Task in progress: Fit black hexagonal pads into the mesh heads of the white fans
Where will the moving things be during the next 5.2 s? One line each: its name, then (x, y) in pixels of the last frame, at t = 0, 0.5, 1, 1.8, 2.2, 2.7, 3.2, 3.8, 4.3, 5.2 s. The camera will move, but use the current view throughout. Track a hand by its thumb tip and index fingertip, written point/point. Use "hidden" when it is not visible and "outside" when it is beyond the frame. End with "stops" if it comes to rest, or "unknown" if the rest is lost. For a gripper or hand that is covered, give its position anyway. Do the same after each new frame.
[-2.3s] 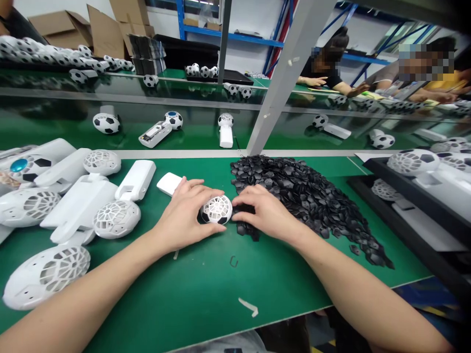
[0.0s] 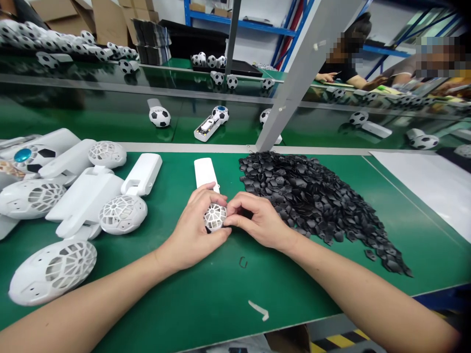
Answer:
white soccer-ball fan: (213, 209) (206, 210) (204, 207) (216, 206) (216, 209) (219, 161) (201, 116) stops
white soccer-ball fan: (131, 198) (131, 198) (131, 198) (131, 198) (131, 198) (131, 198) (134, 198) (207, 212) (199, 210) (206, 212)
black hexagonal pad: hidden hidden hidden hidden hidden hidden hidden hidden (233, 214) (215, 224)
left hand: (225, 228)/(227, 210) (225, 225)/(222, 204) (207, 222)/(216, 202) (210, 232)/(223, 208) (217, 225)/(223, 210) (217, 181)/(219, 164) (115, 237)/(145, 201) (224, 226)/(213, 196) (214, 220)/(203, 193) (221, 227)/(215, 192)
right hand: (222, 221)/(228, 221) (245, 227)/(244, 218) (247, 225)/(246, 224) (227, 224)/(221, 227) (220, 221)/(224, 222) (245, 187)/(252, 185) (239, 209)/(241, 209) (241, 213)/(237, 210) (237, 215)/(241, 219) (222, 223)/(218, 228)

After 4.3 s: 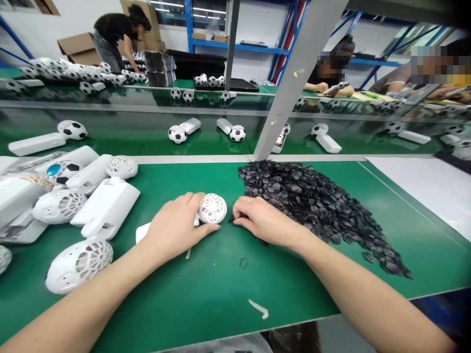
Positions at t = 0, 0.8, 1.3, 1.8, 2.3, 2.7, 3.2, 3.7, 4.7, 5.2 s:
white soccer-ball fan: (202, 213) (209, 215) (210, 214) (212, 214) (212, 220) (210, 215) stops
black hexagonal pad: (233, 218) (217, 226) (217, 224) (218, 222) (219, 229) (215, 225) (212, 229) hidden hidden hidden
left hand: (216, 223)/(206, 199) (222, 229)/(217, 198) unknown
right hand: (237, 219)/(241, 222) (223, 224)/(219, 230) (317, 213)/(331, 188) (350, 207)/(372, 194) (243, 221)/(243, 220) (244, 212)/(238, 211) (232, 230)/(232, 233) (236, 206)/(233, 203) (236, 231)/(232, 231) (224, 232)/(229, 233)

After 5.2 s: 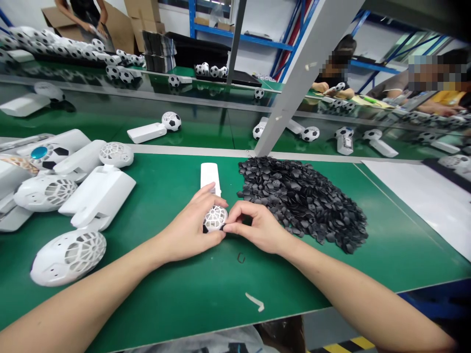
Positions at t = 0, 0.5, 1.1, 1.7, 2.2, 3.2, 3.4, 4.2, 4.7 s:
white soccer-ball fan: (213, 210) (208, 202) (209, 204) (220, 200) (211, 202) (218, 167) (198, 116) (147, 95) (147, 95)
white soccer-ball fan: (85, 232) (85, 232) (85, 232) (85, 232) (85, 232) (85, 232) (85, 232) (185, 218) (186, 204)
left hand: (221, 230)/(228, 211) (216, 229)/(225, 208) (217, 230)/(226, 208) (217, 216)/(217, 199) (208, 222)/(218, 201) (215, 187)/(218, 169) (214, 146)/(203, 119) (212, 240)/(208, 201) (180, 219)/(193, 185)
right hand: (224, 227)/(229, 227) (218, 223)/(227, 223) (230, 202)/(233, 201) (253, 194)/(247, 196) (251, 196)/(245, 197) (228, 201)/(232, 196) (239, 198)/(238, 194) (236, 205)/(227, 204) (241, 195)/(237, 195)

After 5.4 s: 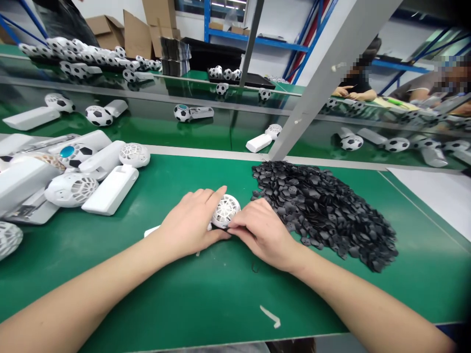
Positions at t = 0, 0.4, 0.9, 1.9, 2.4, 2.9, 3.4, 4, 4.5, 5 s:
black hexagonal pad: (227, 228) (225, 227) (222, 227) (211, 227) (210, 228) hidden hidden hidden hidden hidden
black hexagonal pad: hidden hidden (246, 219) (242, 223) (230, 231) (227, 233) (217, 237) (214, 235) hidden hidden
left hand: (231, 230)/(227, 189) (232, 229)/(231, 197) (216, 224)/(226, 197) (204, 220)/(230, 198) (235, 239)/(229, 198) (233, 241)/(233, 203) (229, 245)/(238, 209) (235, 248)/(244, 221) (231, 241)/(243, 226) (232, 243)/(235, 217)
right hand: (233, 228)/(231, 230) (228, 227)/(228, 198) (246, 222)/(246, 216) (248, 220)/(241, 221) (236, 230)/(232, 231) (239, 231)/(243, 220) (256, 232)/(252, 227) (241, 231)/(237, 236) (234, 236)/(244, 234) (259, 195)/(257, 197)

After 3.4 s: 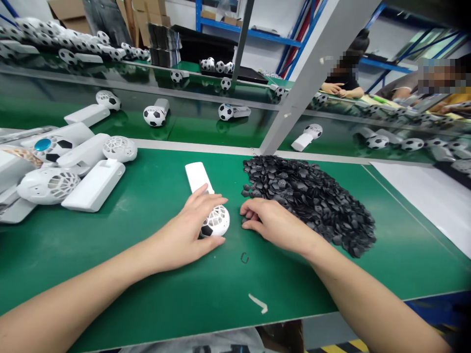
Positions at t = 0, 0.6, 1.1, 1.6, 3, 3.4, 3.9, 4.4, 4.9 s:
white soccer-ball fan: (211, 211) (213, 213) (216, 213) (215, 210) (215, 173) (192, 138) stops
white soccer-ball fan: (107, 169) (107, 169) (107, 169) (107, 169) (107, 169) (113, 161) (202, 194) (216, 203) (215, 203)
black hexagonal pad: hidden hidden hidden hidden hidden hidden hidden (239, 207) (217, 215)
left hand: (219, 238)/(228, 203) (224, 240)/(233, 214) (221, 234)/(232, 219) (221, 235)/(225, 211) (208, 176)/(209, 160) (144, 154)/(121, 129) (202, 204)/(209, 174) (227, 216)/(227, 180) (228, 219)/(229, 180)
right hand: (246, 225)/(242, 220) (230, 224)/(226, 228) (223, 229)/(233, 227) (249, 189)/(248, 191) (225, 204)/(227, 203) (254, 205)/(252, 201) (259, 207)/(254, 206) (246, 207)/(239, 209) (229, 218)/(219, 220)

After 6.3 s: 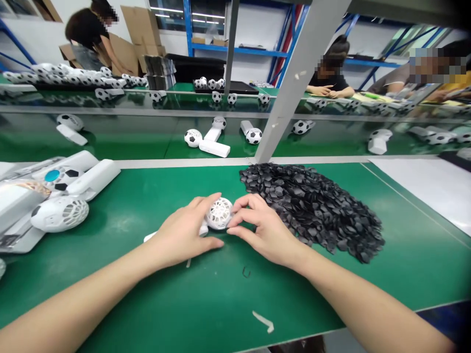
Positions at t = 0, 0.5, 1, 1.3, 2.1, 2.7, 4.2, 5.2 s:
black hexagonal pad: (227, 229) (220, 226) (208, 228) (206, 226) (205, 229) (206, 230) hidden hidden
left hand: (222, 243)/(221, 195) (225, 229)/(225, 201) (200, 219)/(225, 202) (199, 215)/(227, 205) (226, 243)/(224, 206) (227, 245)/(224, 207) (219, 245)/(231, 218) (222, 240)/(230, 219)
right hand: (232, 226)/(231, 228) (225, 226)/(230, 213) (248, 220)/(246, 217) (242, 218)/(239, 221) (221, 233)/(222, 209) (221, 231)/(220, 207) (233, 230)/(230, 233) (222, 231)/(228, 233)

